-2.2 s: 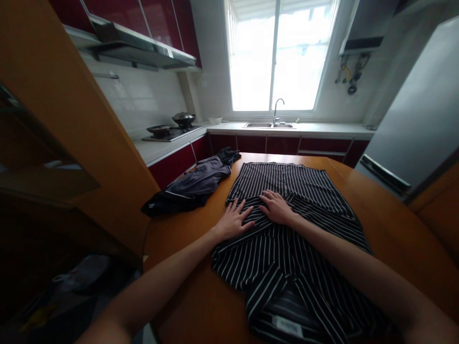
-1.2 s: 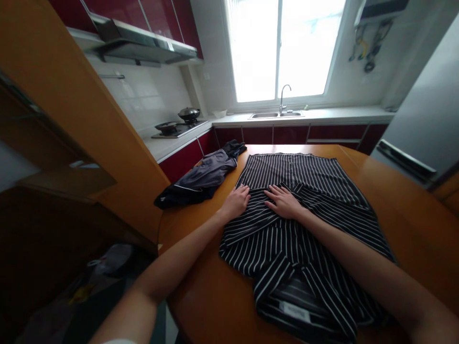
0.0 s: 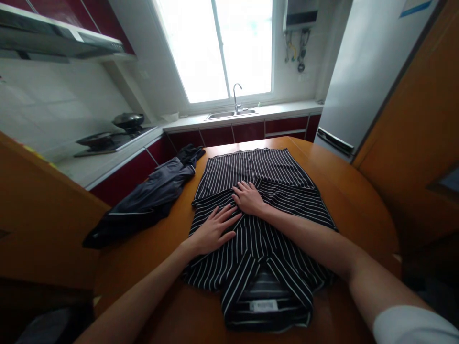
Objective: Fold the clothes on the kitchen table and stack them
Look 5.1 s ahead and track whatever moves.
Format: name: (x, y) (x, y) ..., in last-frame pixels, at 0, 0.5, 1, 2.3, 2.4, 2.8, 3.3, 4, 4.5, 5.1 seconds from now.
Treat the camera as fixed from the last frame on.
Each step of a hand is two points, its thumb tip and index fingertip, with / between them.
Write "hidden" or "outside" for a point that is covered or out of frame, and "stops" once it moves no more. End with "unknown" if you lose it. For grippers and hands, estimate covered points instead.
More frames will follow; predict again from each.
left hand: (235, 234)/(243, 216) (235, 239)/(244, 219) (235, 236)/(246, 221) (193, 203)/(197, 195) (197, 201)/(203, 190) (212, 208)/(205, 199) (209, 206)/(201, 199) (225, 215)/(224, 202) (219, 210)/(213, 201) (216, 208)/(214, 197)

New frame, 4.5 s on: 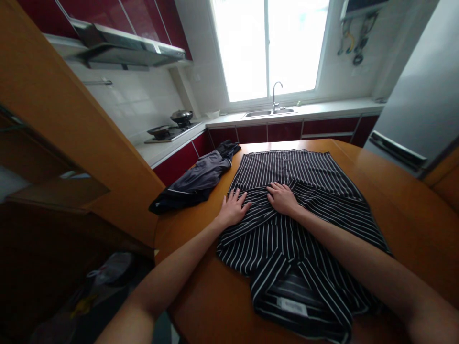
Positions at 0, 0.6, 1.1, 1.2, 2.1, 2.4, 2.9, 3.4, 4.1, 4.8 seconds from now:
left hand: (251, 203)/(246, 193) (249, 200)/(248, 189) (255, 208)/(256, 197) stops
right hand: (267, 194)/(267, 188) (268, 194)/(267, 188) (267, 194)/(266, 188) (267, 194)/(267, 188) (268, 194)/(266, 188) (267, 194)/(266, 188) (267, 194)/(267, 188) (267, 194)/(267, 188) (267, 192)/(266, 185) (343, 189)/(330, 173)

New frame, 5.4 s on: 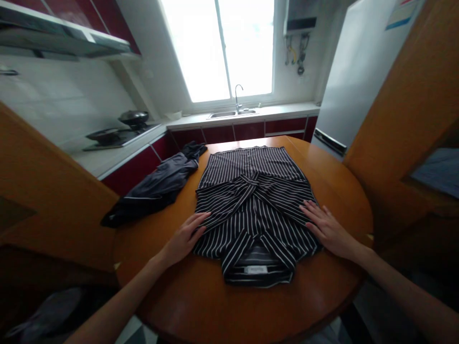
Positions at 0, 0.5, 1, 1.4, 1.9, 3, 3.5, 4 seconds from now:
left hand: (205, 226)/(212, 215) (191, 249)/(188, 253) (184, 253)/(186, 257) (200, 266)/(204, 239) (225, 293)/(241, 252) (233, 229)/(233, 223) (227, 230)/(231, 219) (233, 225)/(239, 214)
right hand: (306, 223)/(299, 207) (251, 215)/(240, 203) (230, 223)/(224, 212) (229, 222)/(223, 211) (283, 275)/(262, 232) (280, 223)/(278, 216) (282, 218)/(278, 210) (280, 217)/(274, 208)

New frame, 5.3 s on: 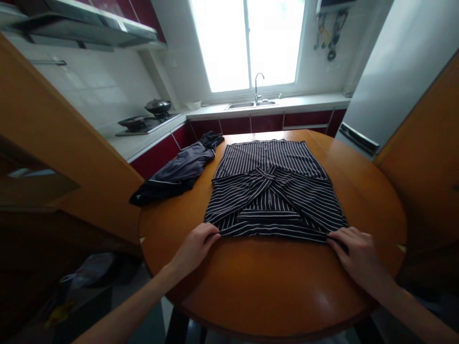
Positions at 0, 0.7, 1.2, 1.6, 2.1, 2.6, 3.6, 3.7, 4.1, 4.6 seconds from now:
left hand: (219, 235)/(220, 239) (244, 215)/(247, 210) (252, 215)/(260, 205) (254, 231)/(263, 214) (218, 232)/(227, 231) (210, 235)/(218, 235) (244, 240)/(255, 226) (228, 232)/(234, 226) (215, 229)/(215, 231) (217, 226)/(218, 223)
right hand: (330, 239)/(328, 240) (298, 213)/(295, 212) (288, 209)/(282, 199) (285, 230)/(278, 211) (338, 239)/(330, 240) (348, 243)/(342, 245) (289, 243)/(284, 217) (289, 244)/(283, 217) unknown

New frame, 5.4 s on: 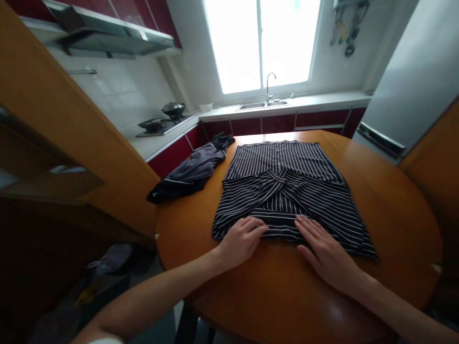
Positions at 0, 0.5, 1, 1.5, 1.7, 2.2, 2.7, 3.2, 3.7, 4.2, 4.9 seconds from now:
left hand: (260, 232)/(272, 227) (257, 208)/(251, 214) (257, 205)/(257, 209) (258, 218)/(255, 214) (258, 219)/(252, 217) (258, 208)/(260, 204) (269, 235)/(274, 209) (261, 243)/(269, 214) (266, 260)/(279, 229) (273, 261)/(286, 232) (277, 243)/(286, 227)
right hand: (301, 244)/(293, 221) (302, 215)/(306, 214) (304, 221)/(303, 215) (303, 222)/(304, 221) (306, 221)/(304, 219) (307, 215)/(304, 211) (291, 236)/(289, 209) (302, 244)/(302, 210) (303, 267)/(293, 229) (304, 261)/(293, 230) (294, 258)/(283, 228)

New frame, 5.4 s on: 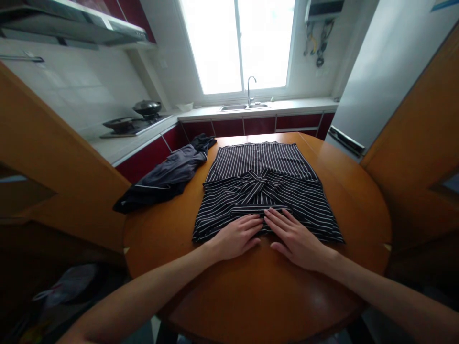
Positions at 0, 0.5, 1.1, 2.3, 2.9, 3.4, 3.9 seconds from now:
left hand: (260, 242)/(267, 228) (239, 205)/(237, 207) (239, 208)/(237, 208) (258, 244)/(268, 219) (234, 230)/(261, 218) (234, 223)/(252, 210) (231, 225)/(251, 212)
right hand: (273, 244)/(262, 221) (281, 205)/(280, 206) (280, 212)/(279, 210) (266, 242)/(258, 215) (268, 238)/(261, 214) (268, 234)/(262, 214) (288, 224)/(267, 214)

